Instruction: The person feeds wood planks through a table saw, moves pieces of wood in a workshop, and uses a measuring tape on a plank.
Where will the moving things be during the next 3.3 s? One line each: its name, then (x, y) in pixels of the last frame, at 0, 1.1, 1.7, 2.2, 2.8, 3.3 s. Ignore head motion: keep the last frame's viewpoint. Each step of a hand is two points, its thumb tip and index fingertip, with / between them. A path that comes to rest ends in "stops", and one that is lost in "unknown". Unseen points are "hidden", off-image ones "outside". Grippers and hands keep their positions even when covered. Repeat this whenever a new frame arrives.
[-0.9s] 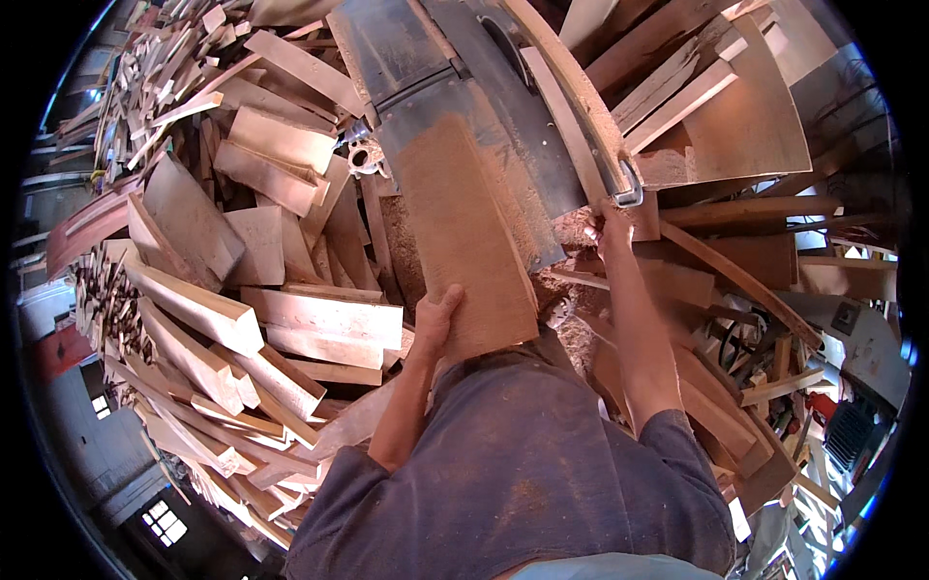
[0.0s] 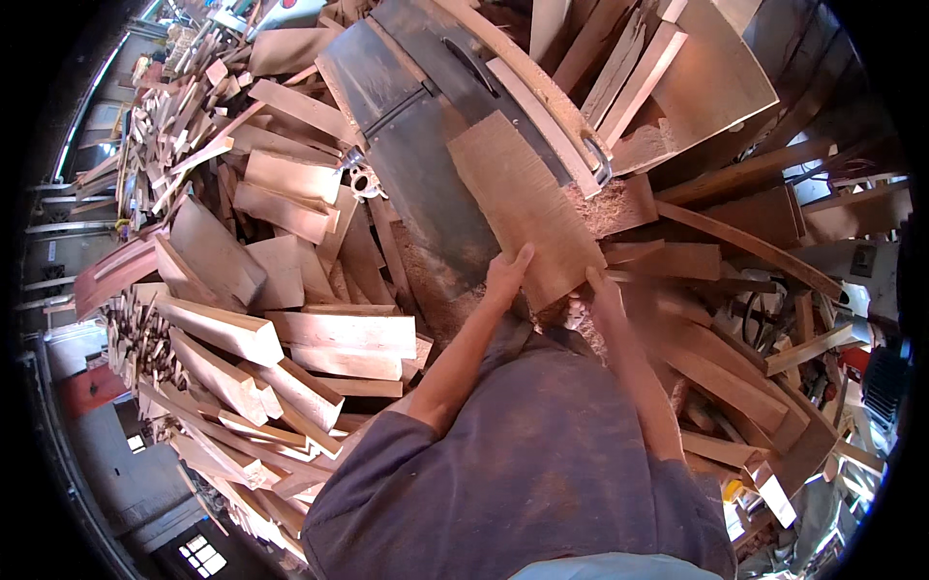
wide brown wooden plank: (525, 207) (513, 182) (510, 181) (505, 177) (500, 168) (496, 161)
left hand: (524, 246)/(519, 250) (484, 168)/(476, 178) (476, 170)/(471, 179) (472, 162)/(470, 173) (467, 154)/(463, 165) (464, 148)/(458, 158)
right hand: (591, 266)/(579, 273) (572, 242)/(571, 263) (571, 239)/(569, 261) (564, 238)/(565, 257) (558, 226)/(557, 249) (554, 215)/(552, 239)

